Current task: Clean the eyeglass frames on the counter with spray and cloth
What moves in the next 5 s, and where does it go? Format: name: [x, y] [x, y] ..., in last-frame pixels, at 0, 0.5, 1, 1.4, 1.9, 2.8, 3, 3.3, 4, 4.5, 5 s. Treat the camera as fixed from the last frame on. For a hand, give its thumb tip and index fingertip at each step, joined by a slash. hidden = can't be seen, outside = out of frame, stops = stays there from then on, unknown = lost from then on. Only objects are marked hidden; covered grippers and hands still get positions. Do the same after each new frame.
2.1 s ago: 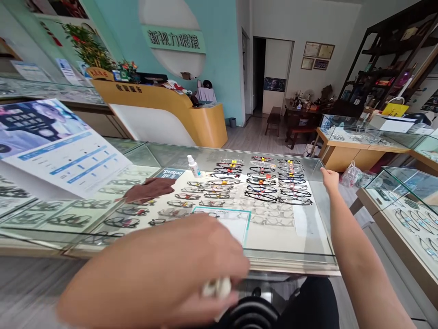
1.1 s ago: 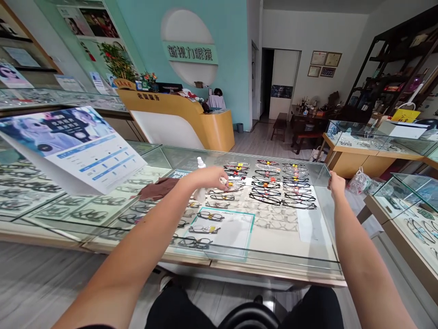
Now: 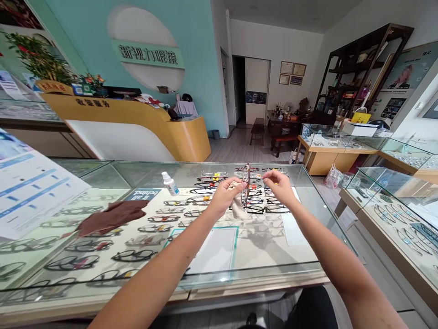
round-rimmed eyeglasses: [246, 186] [249, 187] [251, 184] [252, 180] [255, 180] [246, 178] [242, 178] [244, 178] [250, 185] [271, 168] [271, 167]
cream cleaning cloth: [237, 201] [238, 202] [238, 199] [236, 197] [240, 202] [237, 198] [235, 198] [236, 197] [241, 195] [222, 187] [197, 187]
left hand: [250, 184]/[242, 187] [252, 188]/[246, 188] [253, 190]/[248, 185] [252, 187]/[248, 184] [255, 193]/[252, 188] [251, 185]/[246, 182] [248, 181]/[243, 180] [250, 183]/[244, 181] [258, 196]/[241, 184] [217, 164]/[199, 160] [180, 168]/[161, 178]
right hand: [263, 179]/[264, 179] [247, 189]/[254, 194] [248, 189]/[254, 193] [274, 171]/[273, 174] [255, 183]/[271, 167] [264, 187]/[263, 173] [262, 189]/[261, 177] [261, 189]/[258, 180] [248, 189]/[247, 189] [262, 177]/[261, 179] [263, 176]/[262, 177]

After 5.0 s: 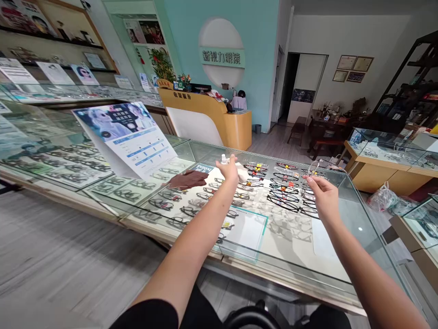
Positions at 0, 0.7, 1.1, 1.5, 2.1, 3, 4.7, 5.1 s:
round-rimmed eyeglasses: [315, 170] [322, 168] [315, 171] [306, 178] [290, 186] [309, 178] [311, 178] [306, 177]
small white spray bottle with blue label: [224, 163] [246, 153] [278, 175] [279, 178] [279, 179] [240, 151] hidden [232, 163]
cream cleaning cloth: [241, 173] [247, 175] [276, 199] [275, 200] [272, 191] [237, 157] hidden [282, 187]
left hand: [232, 154]/[218, 159] [250, 149]/[247, 155] [284, 172]/[280, 176] [284, 185]/[280, 183] [287, 176]/[279, 186] [245, 154]/[241, 153] unknown
right hand: [306, 177]/[304, 178] [308, 176]/[306, 178] [305, 177]/[303, 179] [302, 179]/[299, 181] [289, 190]/[287, 195] [306, 178]/[300, 182] [308, 177]/[304, 180] [305, 180]/[302, 184]

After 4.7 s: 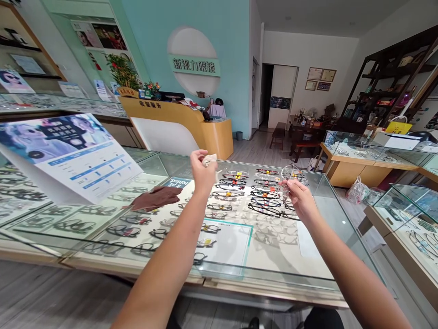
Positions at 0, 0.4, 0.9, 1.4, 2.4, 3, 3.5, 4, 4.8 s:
round-rimmed eyeglasses: [289, 181] [283, 181] [282, 185] [285, 183] [283, 185] [281, 186] stops
cream cleaning cloth: hidden [263, 194] [266, 193] [268, 192] [280, 206] [276, 207] [275, 206] [270, 209] [272, 208]
right hand: [286, 180]/[283, 183] [283, 184]/[281, 188] [280, 186]/[279, 188] [282, 184]/[281, 186] [281, 188]/[278, 190] [280, 188]/[278, 190] [279, 189]/[276, 190] [275, 192]/[271, 195] [278, 190]/[276, 193]

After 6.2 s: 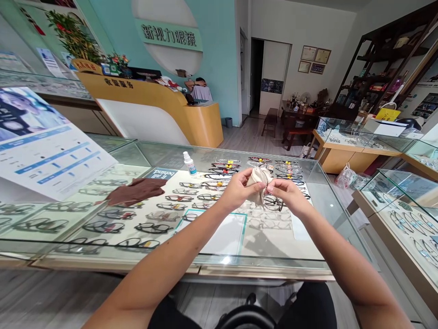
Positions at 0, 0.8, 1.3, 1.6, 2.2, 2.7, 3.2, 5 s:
round-rimmed eyeglasses: [266, 187] [265, 191] [264, 192] [265, 179] [267, 176] [263, 181] [265, 178] hidden
cream cleaning cloth: [257, 184] [255, 189] [254, 187] [243, 177] [243, 175] [246, 186] [245, 185] hidden
left hand: [269, 183]/[262, 178] [263, 174]/[258, 183] [263, 173]/[257, 183] [241, 150]/[244, 165] [256, 173]/[247, 173] [268, 187]/[260, 164] [268, 187]/[258, 167] unknown
right hand: [266, 188]/[267, 195] [263, 189]/[263, 196] [261, 191]/[263, 198] [273, 180]/[271, 187] [278, 175]/[277, 185] [274, 177]/[274, 190] [275, 176]/[275, 187] [294, 139]/[311, 115]

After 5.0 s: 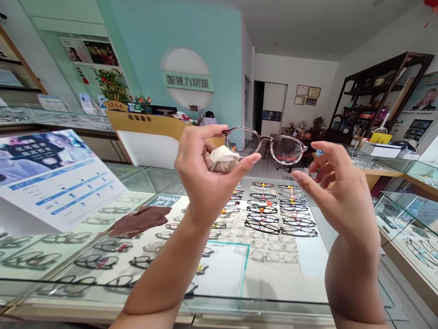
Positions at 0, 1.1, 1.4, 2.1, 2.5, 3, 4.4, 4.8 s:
cream cleaning cloth: hidden [240, 160] [237, 155] [232, 155] stops
right hand: [295, 171]/[308, 150] [289, 159]/[293, 155] [286, 159]/[294, 152] [283, 162]/[293, 152] stops

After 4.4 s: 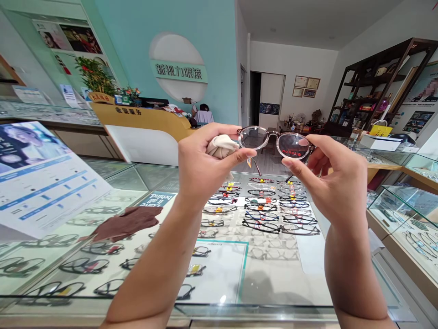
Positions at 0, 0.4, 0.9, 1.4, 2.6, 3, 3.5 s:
cream cleaning cloth: [222, 147] [223, 147] [225, 148] [230, 148] [224, 148] [225, 151] [228, 154]
left hand: [261, 150]/[242, 135] [262, 150]/[241, 138] [261, 148]/[239, 138] [264, 150]/[245, 140] [264, 151]/[237, 136] [266, 152]/[235, 135] [270, 161]/[234, 136]
right hand: [283, 157]/[296, 146] [283, 156]/[292, 146] [281, 154]/[289, 146] [285, 152]/[295, 139] [283, 153]/[290, 140] [282, 155]/[285, 137] [282, 155]/[283, 141]

